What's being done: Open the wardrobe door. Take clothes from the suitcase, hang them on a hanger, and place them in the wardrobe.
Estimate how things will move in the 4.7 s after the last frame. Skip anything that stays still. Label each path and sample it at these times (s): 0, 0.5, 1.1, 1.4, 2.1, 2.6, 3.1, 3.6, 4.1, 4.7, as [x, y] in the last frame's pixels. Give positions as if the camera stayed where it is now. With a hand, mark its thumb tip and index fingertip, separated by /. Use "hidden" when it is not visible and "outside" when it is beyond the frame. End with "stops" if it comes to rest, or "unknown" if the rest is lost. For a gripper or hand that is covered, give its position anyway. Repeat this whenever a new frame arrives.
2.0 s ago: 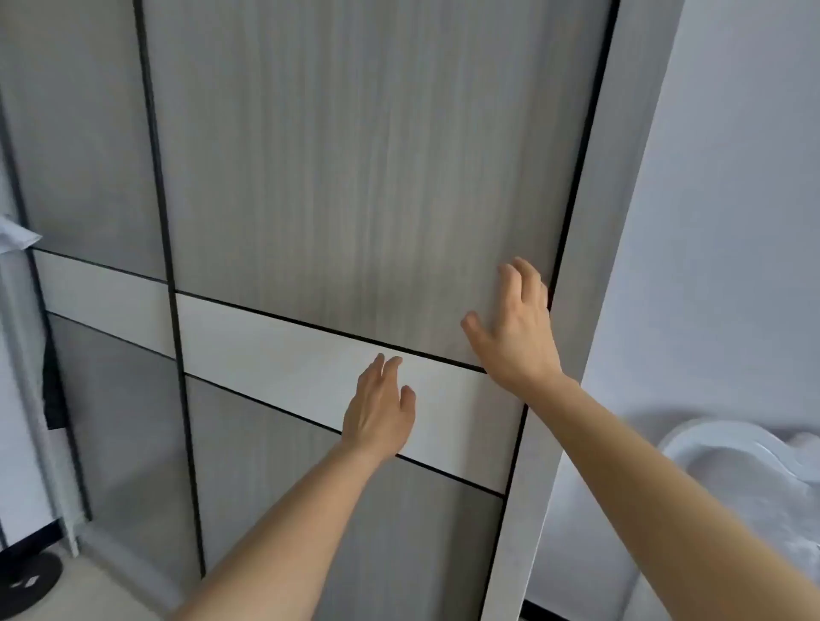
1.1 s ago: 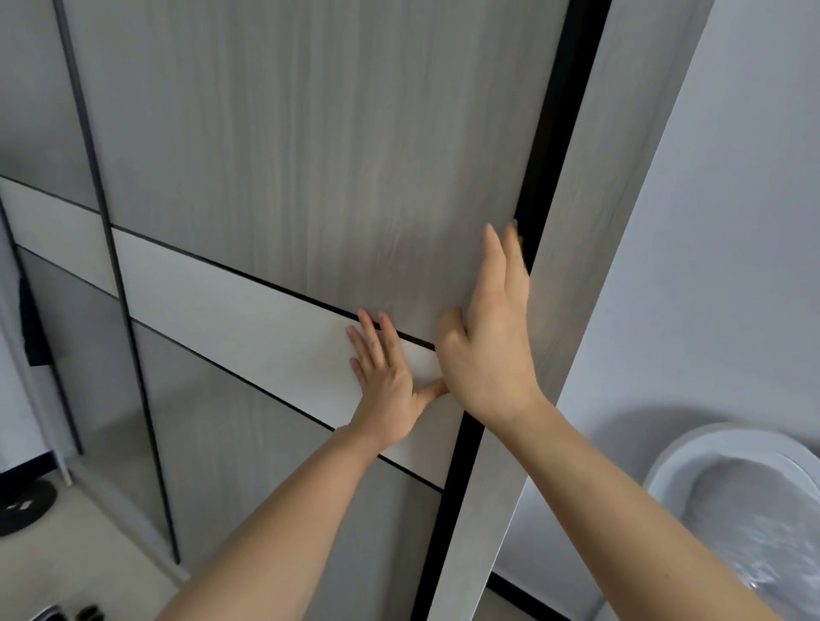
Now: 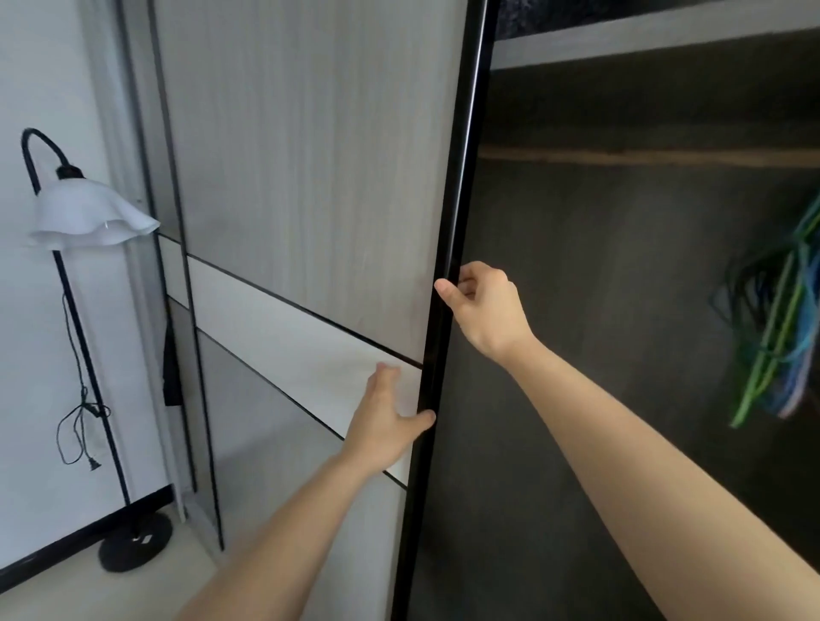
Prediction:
grey sliding wardrobe door: [301, 301] [263, 261] [263, 244] [265, 255] outside stops
left hand: [432, 409]/[399, 367] [341, 357]/[326, 361] [292, 331]/[284, 334] [287, 363]/[287, 364] outside outside outside outside outside outside
right hand: [441, 279]/[456, 273] [331, 256]/[355, 263] [284, 243]/[314, 209] [284, 254]/[316, 217] outside outside outside outside outside outside

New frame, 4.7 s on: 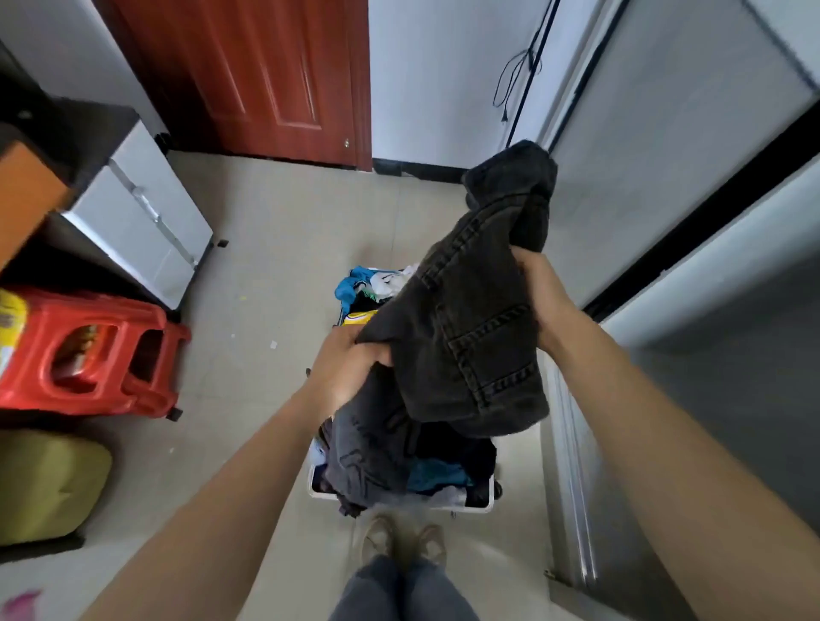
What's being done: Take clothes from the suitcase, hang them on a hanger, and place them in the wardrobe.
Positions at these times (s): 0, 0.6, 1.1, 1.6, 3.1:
dark grey denim jacket: [442, 339] [397, 166] [375, 147] [358, 183] outside
left hand: [394, 365]/[397, 360] outside unknown
right hand: [487, 257]/[470, 266] [481, 16]/[480, 53] [400, 242]/[406, 238] outside outside

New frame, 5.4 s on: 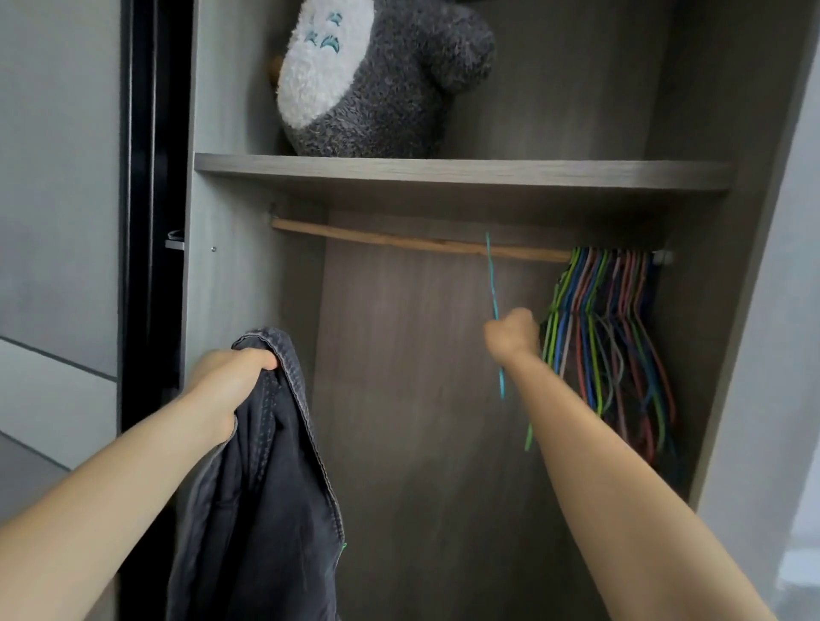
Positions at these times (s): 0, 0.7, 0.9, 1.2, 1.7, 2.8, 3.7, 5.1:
dark grey denim jacket: [256, 499] outside outside outside outside outside outside outside
light blue hanger: [496, 327] [335, 538] [302, 606] outside outside outside outside outside
left hand: [275, 357]/[264, 356] [161, 440]/[133, 437] [122, 457]/[91, 457] [22, 518]/[31, 495] outside outside outside outside
right hand: [492, 319]/[493, 325] [353, 481]/[346, 500] [280, 548]/[275, 570] [173, 568]/[169, 601] outside outside/[81, 577] outside [155, 531]/[210, 509]

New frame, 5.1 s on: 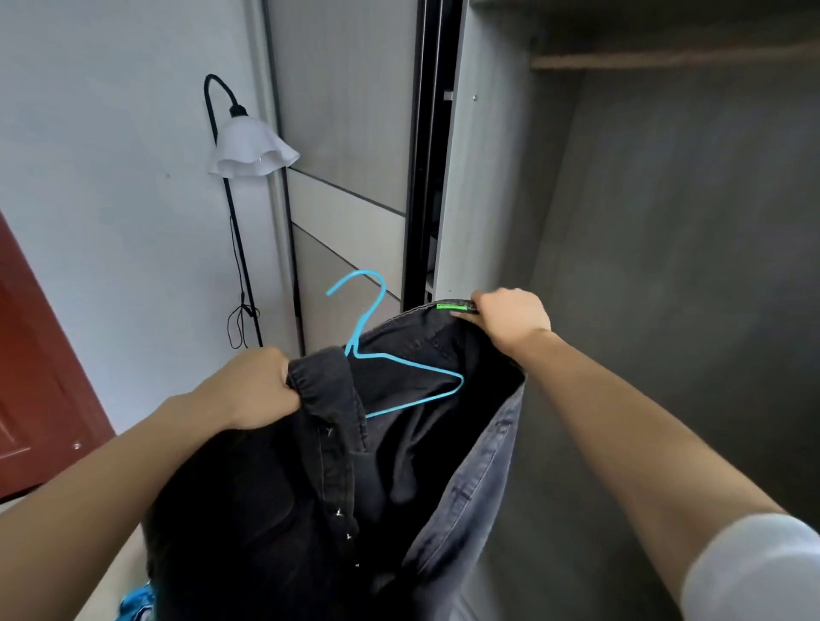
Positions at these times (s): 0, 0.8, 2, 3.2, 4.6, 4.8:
dark grey denim jacket: [340, 493] [352, 457] [397, 423] [570, 310] [492, 244] [486, 260]
light blue hanger: [365, 365] [328, 296] [423, 264] [605, 116] [534, 87] [533, 83]
left hand: [282, 396]/[271, 399] [277, 338]/[265, 352] [355, 254]/[326, 288] [532, 186]/[537, 198] [481, 151]/[472, 149] [471, 182]/[459, 151]
right hand: [451, 306]/[481, 306] [416, 381]/[398, 368] [456, 334]/[471, 321] [589, 145]/[596, 152] [503, 101]/[509, 128] [495, 147]/[506, 158]

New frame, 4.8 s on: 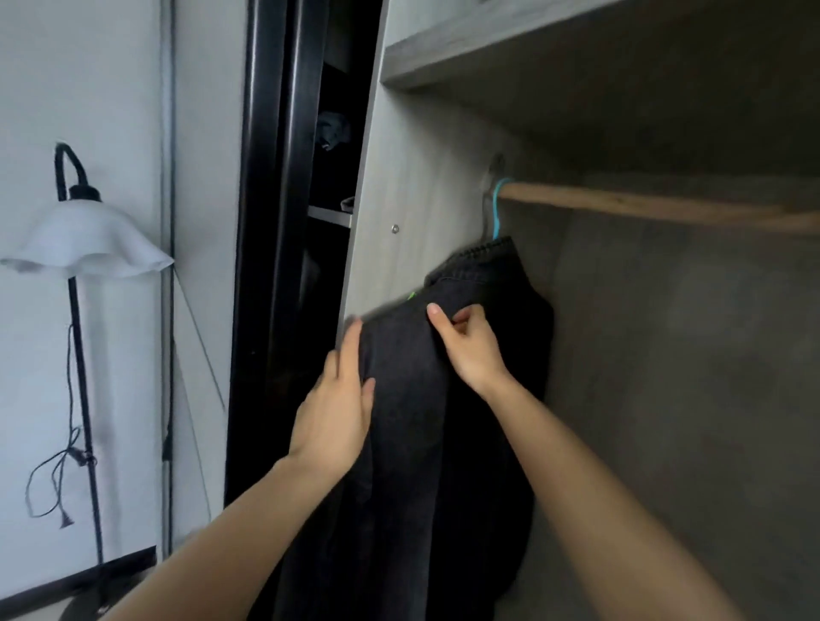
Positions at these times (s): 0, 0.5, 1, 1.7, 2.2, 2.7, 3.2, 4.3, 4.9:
dark grey denim jacket: [423, 448] outside stops
left hand: [372, 373]/[354, 316] outside unknown
right hand: [428, 308]/[448, 324] outside unknown

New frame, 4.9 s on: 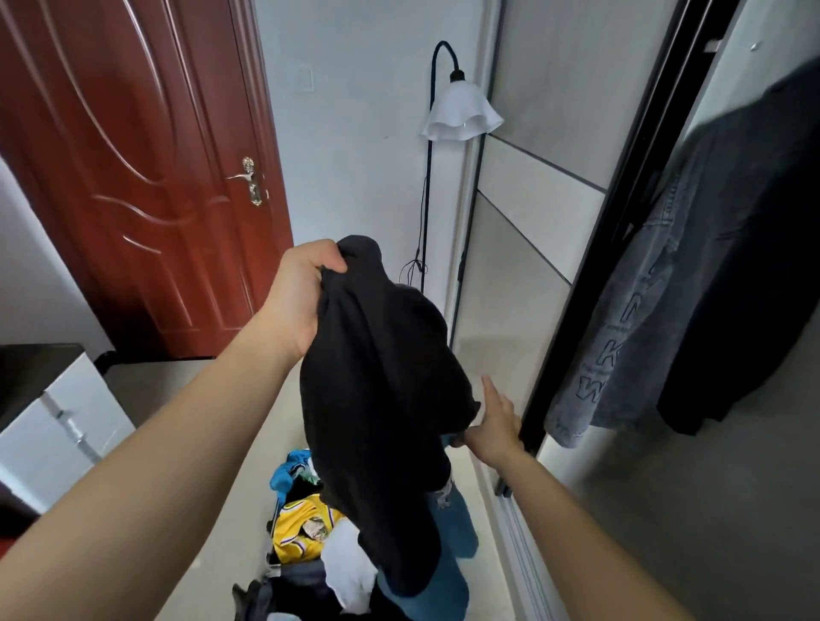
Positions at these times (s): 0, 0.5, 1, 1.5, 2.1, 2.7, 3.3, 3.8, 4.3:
black and blue sweatshirt: [391, 423] [336, 465] [397, 482] [436, 492] [446, 432] [542, 433] [793, 364] outside outside
left hand: [350, 268]/[349, 279] [256, 453]/[261, 463] [380, 386]/[367, 352] [437, 403]/[416, 395] [443, 305]/[460, 290] [509, 247]/[506, 270] [715, 168]/[746, 164] outside outside
right hand: [452, 433]/[480, 380] [434, 364]/[419, 343] [430, 375]/[413, 353] [513, 375]/[491, 359] [571, 376]/[579, 369] [702, 402]/[698, 394] outside unknown

